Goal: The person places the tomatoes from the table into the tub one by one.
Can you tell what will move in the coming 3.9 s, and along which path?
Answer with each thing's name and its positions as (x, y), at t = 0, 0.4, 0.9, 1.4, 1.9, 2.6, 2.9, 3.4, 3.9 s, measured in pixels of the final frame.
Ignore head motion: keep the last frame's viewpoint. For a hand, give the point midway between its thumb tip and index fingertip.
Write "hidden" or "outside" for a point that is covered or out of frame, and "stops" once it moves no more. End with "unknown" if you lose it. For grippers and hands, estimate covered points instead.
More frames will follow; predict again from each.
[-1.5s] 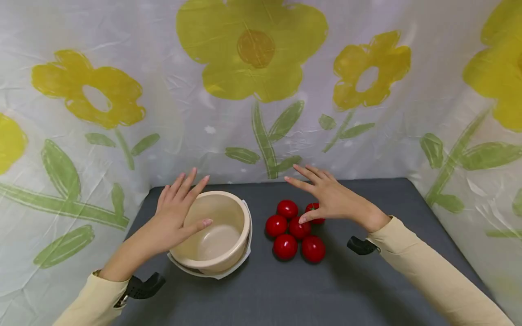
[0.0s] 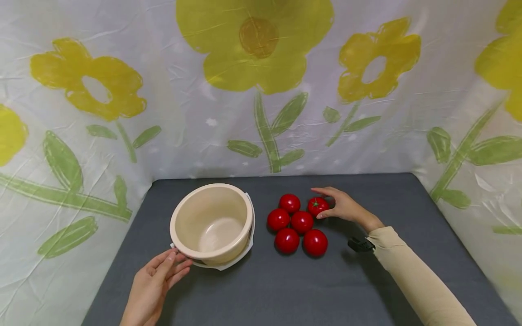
cream plastic tub: (213, 225) (213, 225) (212, 225) (227, 227) (230, 230) stops
red tomato: (317, 207) (317, 208) (319, 207) (321, 199) (311, 187) (281, 180) (266, 182) (243, 190) (226, 205)
left hand: (173, 248) (184, 249) (187, 249) (192, 239) (189, 228) (192, 226) stops
right hand: (310, 203) (310, 205) (312, 206) (313, 197) (303, 186) (272, 179) (257, 181) (235, 188) (218, 202)

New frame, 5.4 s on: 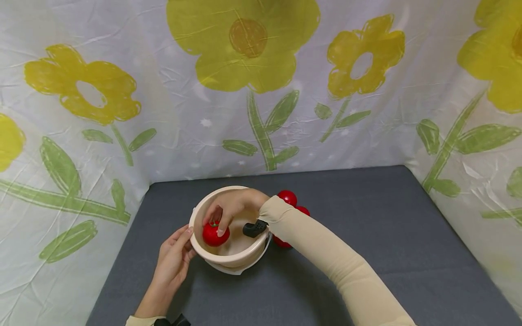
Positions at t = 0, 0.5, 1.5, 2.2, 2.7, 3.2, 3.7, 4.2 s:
red tomato: (215, 234) (217, 235) (236, 224) stops
right hand: (207, 229) (209, 231) (209, 232) (211, 210) (245, 180) (270, 182) (279, 192) (281, 195)

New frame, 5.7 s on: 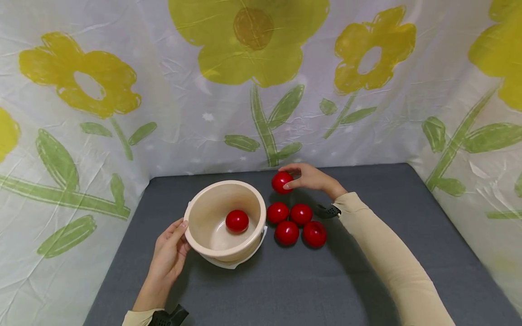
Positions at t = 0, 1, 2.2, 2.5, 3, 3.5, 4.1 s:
red tomato: (282, 183) (239, 177) (213, 209) (212, 216) (212, 222) (211, 224) (239, 238)
right hand: (276, 178) (234, 172) (204, 207) (203, 214) stops

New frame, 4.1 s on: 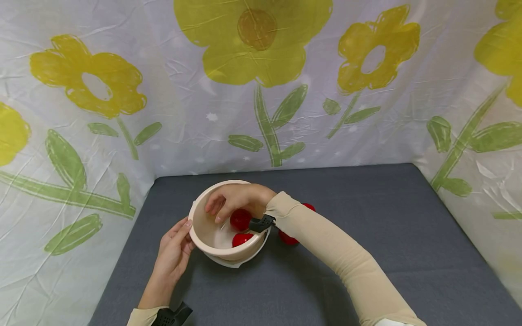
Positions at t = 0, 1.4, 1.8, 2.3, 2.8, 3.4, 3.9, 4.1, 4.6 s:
red tomato: (308, 208) (308, 208) (308, 208) (308, 208) (302, 211) (302, 207) (300, 194) (295, 187) (281, 178)
right hand: (208, 216) (277, 191) (289, 199) (294, 206) (294, 210) (296, 206) (292, 192) (289, 185) (275, 174)

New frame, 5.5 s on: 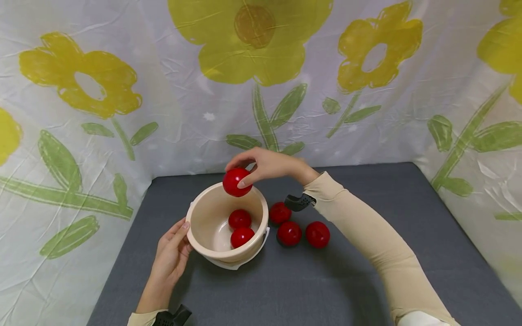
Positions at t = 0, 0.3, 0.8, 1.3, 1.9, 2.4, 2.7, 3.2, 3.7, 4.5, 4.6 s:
red tomato: (237, 182) (224, 187) (213, 200) (211, 214) (213, 222) (214, 226) (221, 238) stops
right hand: (229, 177) (214, 183) (203, 196) (201, 210) (203, 219) (205, 222) (205, 219) (205, 202) (226, 182) (263, 180) (266, 184)

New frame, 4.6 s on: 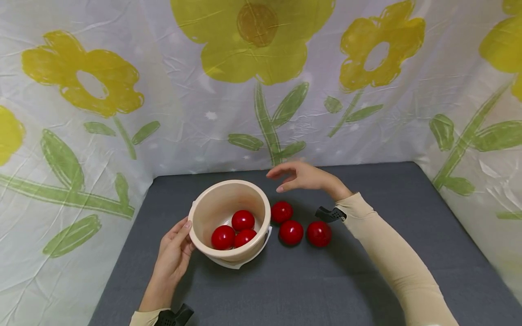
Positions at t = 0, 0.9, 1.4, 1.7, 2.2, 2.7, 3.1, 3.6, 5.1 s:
red tomato: (281, 212) (281, 212) (282, 212) (283, 211) (285, 191) (282, 182) (271, 181) (252, 186) (213, 212)
right hand: (268, 183) (275, 206) (274, 209) (275, 207) (277, 187) (273, 177) (264, 176) (245, 180) (206, 208)

